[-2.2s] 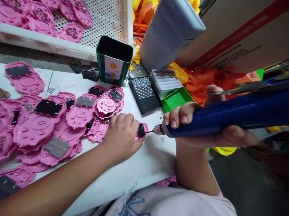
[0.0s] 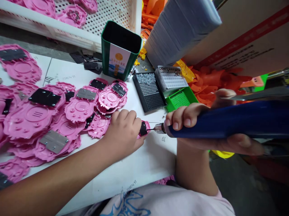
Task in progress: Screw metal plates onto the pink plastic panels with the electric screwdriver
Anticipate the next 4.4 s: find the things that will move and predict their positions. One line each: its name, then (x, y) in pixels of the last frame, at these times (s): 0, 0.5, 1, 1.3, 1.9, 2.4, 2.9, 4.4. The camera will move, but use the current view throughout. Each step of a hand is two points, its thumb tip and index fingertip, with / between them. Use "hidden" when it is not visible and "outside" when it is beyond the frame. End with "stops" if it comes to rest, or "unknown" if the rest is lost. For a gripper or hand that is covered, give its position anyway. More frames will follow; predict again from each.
blue electric screwdriver: (228, 121) (241, 123) outside (269, 28) (262, 29) outside (229, 116) hidden
pink plastic panel with black plate: (140, 128) (139, 127) (139, 129) (139, 128) (138, 136) stops
left hand: (145, 134)/(136, 127) (145, 134)/(135, 126) (137, 135)/(146, 127) (138, 133)/(142, 128) (139, 135)/(139, 128) (141, 133)/(137, 127) (141, 132)/(138, 127) (142, 133)/(140, 128)
right hand: (245, 143)/(215, 115) (244, 144)/(214, 107) (236, 45)/(201, 62) (211, 49)/(194, 64) (213, 47)/(192, 59) outside/(281, 78) (246, 135)/(234, 104) unknown

